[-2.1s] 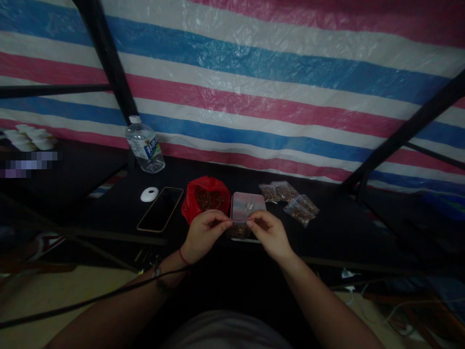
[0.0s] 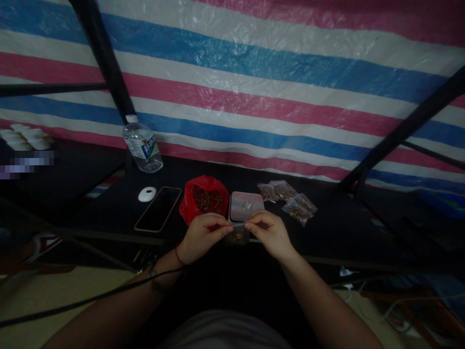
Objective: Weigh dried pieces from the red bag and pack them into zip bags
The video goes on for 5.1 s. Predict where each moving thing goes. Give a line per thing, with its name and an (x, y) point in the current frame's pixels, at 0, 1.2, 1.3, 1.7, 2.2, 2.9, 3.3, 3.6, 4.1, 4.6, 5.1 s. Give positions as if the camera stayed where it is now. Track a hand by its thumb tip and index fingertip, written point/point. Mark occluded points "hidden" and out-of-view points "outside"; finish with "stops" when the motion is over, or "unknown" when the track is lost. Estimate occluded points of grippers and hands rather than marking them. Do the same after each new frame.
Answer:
small clear zip bag: (238, 235) (287, 211) (287, 209) (287, 209) (287, 209) (287, 209) (287, 209) (287, 210) (290, 203) (244, 235) (237, 234)
left hand: (232, 229)/(231, 229) (213, 240)/(214, 213) (213, 242)/(215, 214) (212, 213)/(212, 212) (216, 219)/(220, 220) (215, 215)/(219, 210) (220, 219)/(226, 216) (220, 209)/(225, 207) (225, 217)/(232, 206) (237, 232)/(234, 240) (238, 234)/(236, 241)
right hand: (246, 224)/(247, 227) (287, 206)/(289, 214) (279, 211)/(284, 222) (271, 221)/(277, 234) (271, 220)/(277, 233) (271, 220)/(277, 233) (275, 215)/(280, 225) (284, 211)/(291, 207) (286, 206)/(286, 196) (246, 238)/(240, 215) (233, 242)/(237, 243)

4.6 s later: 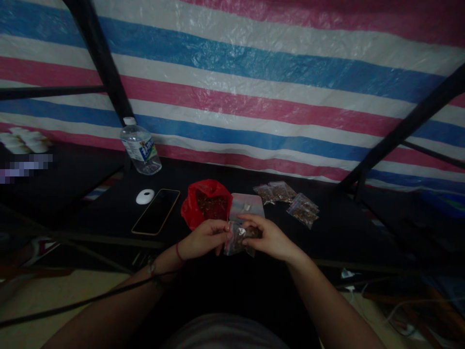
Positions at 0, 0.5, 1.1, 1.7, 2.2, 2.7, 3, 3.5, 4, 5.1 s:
small clear zip bag: (241, 238) (235, 237) (234, 246) (234, 238) (234, 240) (230, 244) (230, 240) (223, 213) (215, 209) (215, 207)
left hand: (235, 235)/(233, 242) (236, 237)/(234, 244) (238, 238)/(231, 248) (232, 244)/(230, 252) (229, 244)/(228, 255) (224, 245)/(228, 255) (218, 231)/(216, 243) (206, 211)/(209, 192) (219, 222)/(214, 199) (217, 219)/(209, 193)
right hand: (244, 240)/(238, 217) (231, 245)/(236, 246) (234, 244)/(233, 254) (239, 246)/(245, 256) (239, 244)/(243, 256) (235, 247)/(231, 224) (232, 252)/(228, 232) (228, 217)/(231, 205) (216, 209)/(212, 200) (227, 200)/(223, 200)

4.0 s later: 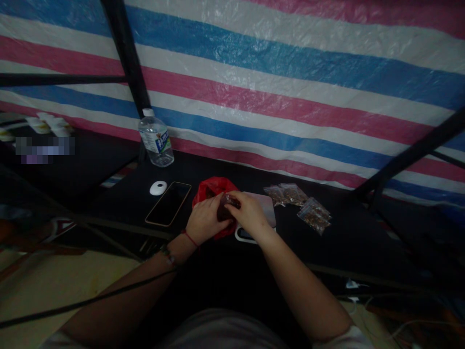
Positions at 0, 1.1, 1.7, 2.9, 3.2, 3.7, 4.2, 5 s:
small clear zip bag: (227, 207) (227, 204) (239, 213) (246, 243) (246, 244) (297, 221) (292, 225) (292, 225)
small clear zip bag: (314, 218) (314, 218) (314, 218) (314, 218) (314, 218) (312, 213) (310, 210) (244, 237)
left hand: (230, 219)/(226, 196) (228, 216)/(221, 189) (231, 213)/(227, 194) (245, 242)/(248, 237) (242, 236)/(242, 239) (232, 216)/(231, 218) (227, 211)/(226, 213) (241, 236)/(235, 245)
right hand: (228, 206)/(225, 197) (240, 198)/(235, 198) (251, 210)/(251, 214) (250, 240)/(245, 241) (251, 237)/(247, 240) (303, 211)/(300, 213) (308, 218)/(313, 211) (243, 235)/(244, 225)

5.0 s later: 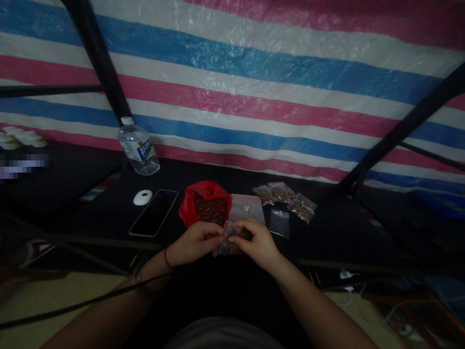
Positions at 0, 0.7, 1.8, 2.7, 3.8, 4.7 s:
small clear zip bag: (232, 239) (228, 240) (224, 234) (219, 211) (207, 207) (220, 206)
left hand: (228, 239)/(223, 249) (232, 240)/(230, 244) (219, 237)/(217, 247) (211, 217)/(209, 200) (212, 217)/(202, 192) (213, 215)/(206, 191)
right hand: (231, 238)/(231, 227) (224, 247)/(217, 238) (238, 237)/(240, 240) (232, 216)/(232, 210) (216, 203)/(211, 204) (230, 210)/(228, 209)

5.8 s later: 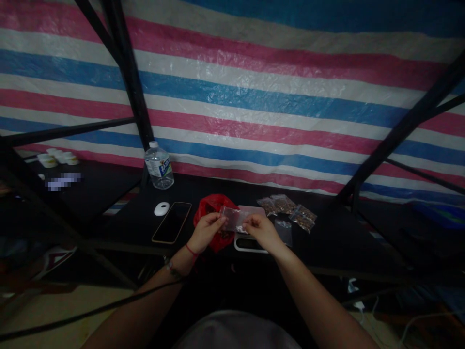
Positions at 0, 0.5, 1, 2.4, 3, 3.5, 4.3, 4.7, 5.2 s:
small clear zip bag: (235, 220) (234, 222) (240, 223) (280, 221) (284, 228) stops
small clear zip bag: (267, 206) (267, 206) (267, 206) (267, 206) (267, 205) (255, 209) (253, 228) stops
left hand: (226, 218)/(227, 222) (227, 221)/(228, 228) (229, 226)/(228, 231) (234, 212)/(234, 216) (242, 216)/(242, 220) (243, 211)/(244, 208) (252, 222)/(249, 229) (251, 226)/(250, 233) (239, 232)/(238, 237)
right hand: (244, 226)/(244, 227) (242, 225)/(241, 226) (241, 227)/(241, 210) (286, 212)/(281, 214) (270, 210)/(273, 207) (263, 216)/(262, 209) (246, 235)/(245, 220) (251, 226)/(247, 229) (260, 229)/(264, 238)

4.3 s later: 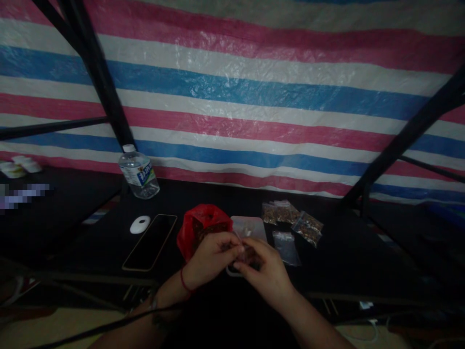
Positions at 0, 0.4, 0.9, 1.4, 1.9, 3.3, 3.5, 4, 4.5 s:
red plastic bag of dried pieces: (203, 230) (203, 230) (203, 230) (203, 230) (203, 230) (203, 230) (203, 230) (206, 234) (211, 208)
small clear zip bag: (246, 254) (245, 252) (245, 254) (234, 255) (212, 233) (230, 235) (244, 246) (288, 217) (287, 229)
left hand: (245, 247)/(241, 255) (243, 251)/(242, 261) (229, 260)/(227, 268) (216, 246)/(211, 254) (202, 228)/(214, 212) (220, 229)/(216, 227) (233, 244)/(231, 242) (215, 265)/(217, 239) (214, 226)/(216, 215)
right hand: (237, 263)/(236, 242) (244, 251)/(239, 255) (256, 255)/(260, 268) (234, 270)/(232, 240) (220, 224)/(215, 221) (238, 245)/(240, 227) (249, 244)/(249, 246) (296, 221)/(297, 220) (294, 226)/(295, 223)

